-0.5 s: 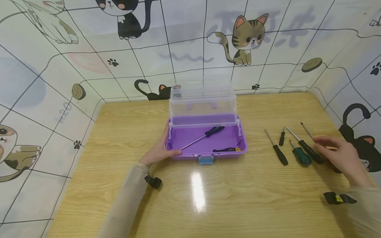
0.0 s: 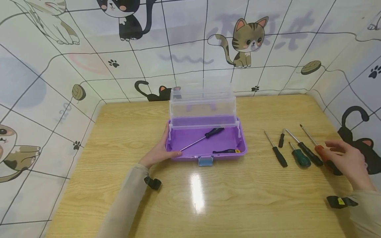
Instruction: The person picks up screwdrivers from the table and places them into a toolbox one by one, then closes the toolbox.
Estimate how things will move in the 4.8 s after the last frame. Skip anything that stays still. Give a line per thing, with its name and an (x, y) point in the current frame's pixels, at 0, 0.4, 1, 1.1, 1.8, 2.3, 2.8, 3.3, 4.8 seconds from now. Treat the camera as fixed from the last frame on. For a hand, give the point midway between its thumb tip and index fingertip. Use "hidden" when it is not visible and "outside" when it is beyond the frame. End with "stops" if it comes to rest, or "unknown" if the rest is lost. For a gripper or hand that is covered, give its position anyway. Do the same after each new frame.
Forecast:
red-handled screwdriver: (321, 151) (321, 151) (318, 150) (317, 149) (317, 148) (313, 144) (301, 139) (289, 135) (271, 133)
right hand: (326, 145) (327, 148) (324, 151) (324, 151) (327, 150) (322, 145) (311, 140) (301, 140) (285, 138)

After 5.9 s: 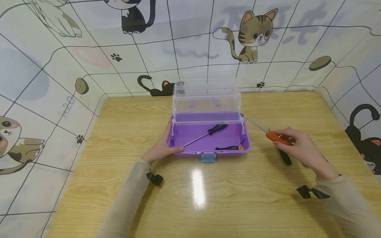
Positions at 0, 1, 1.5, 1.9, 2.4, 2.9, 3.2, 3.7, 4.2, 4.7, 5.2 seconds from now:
red-handled screwdriver: (271, 136) (257, 136) (248, 137) (242, 137) (236, 137) (226, 138) (221, 139) (214, 140) (213, 141) (213, 143) (210, 138)
right hand: (277, 138) (262, 139) (254, 139) (248, 139) (242, 141) (233, 142) (228, 142) (221, 142) (220, 142) (220, 142) (221, 139)

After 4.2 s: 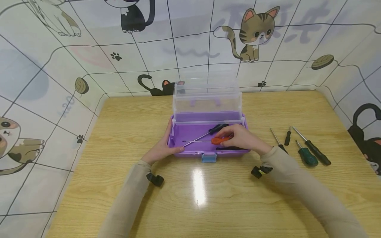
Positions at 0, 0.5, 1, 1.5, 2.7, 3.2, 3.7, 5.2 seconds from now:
right hand: (220, 142) (220, 142) (222, 140) (227, 140) (252, 140) (264, 144) (274, 147) (285, 150)

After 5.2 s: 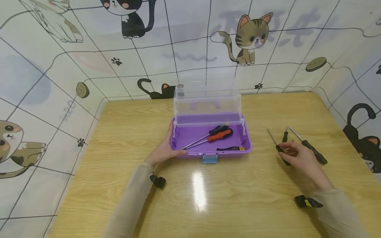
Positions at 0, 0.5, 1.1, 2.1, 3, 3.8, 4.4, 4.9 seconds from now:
slim black-handled screwdriver: (279, 148) (279, 148) (277, 147) (274, 146) (271, 139) (269, 131) (267, 126) (261, 124)
right hand: (282, 149) (282, 150) (280, 149) (279, 147) (278, 140) (276, 132) (273, 127) (267, 125)

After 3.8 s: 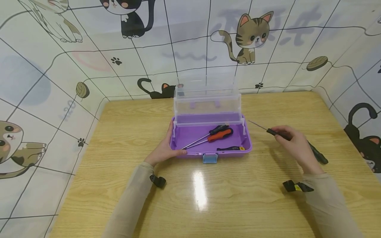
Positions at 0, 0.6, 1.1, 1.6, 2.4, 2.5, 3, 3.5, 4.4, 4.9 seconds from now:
slim black-handled screwdriver: (270, 131) (267, 126) (261, 124) (252, 122) (238, 120) (237, 120) (230, 117) (219, 114) (214, 115) (213, 118)
right hand: (277, 132) (274, 126) (267, 125) (258, 122) (245, 120) (244, 120) (237, 117) (226, 114) (220, 114) (226, 115)

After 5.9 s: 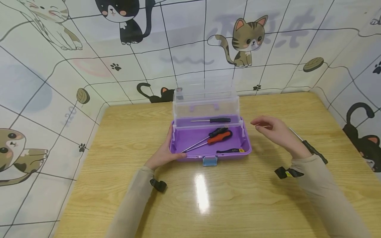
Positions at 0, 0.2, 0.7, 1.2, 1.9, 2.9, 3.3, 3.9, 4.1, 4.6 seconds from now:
right hand: (256, 125) (260, 126) (269, 127) (280, 128) (297, 132) (314, 142) (317, 145) (321, 148) (321, 149) (317, 148)

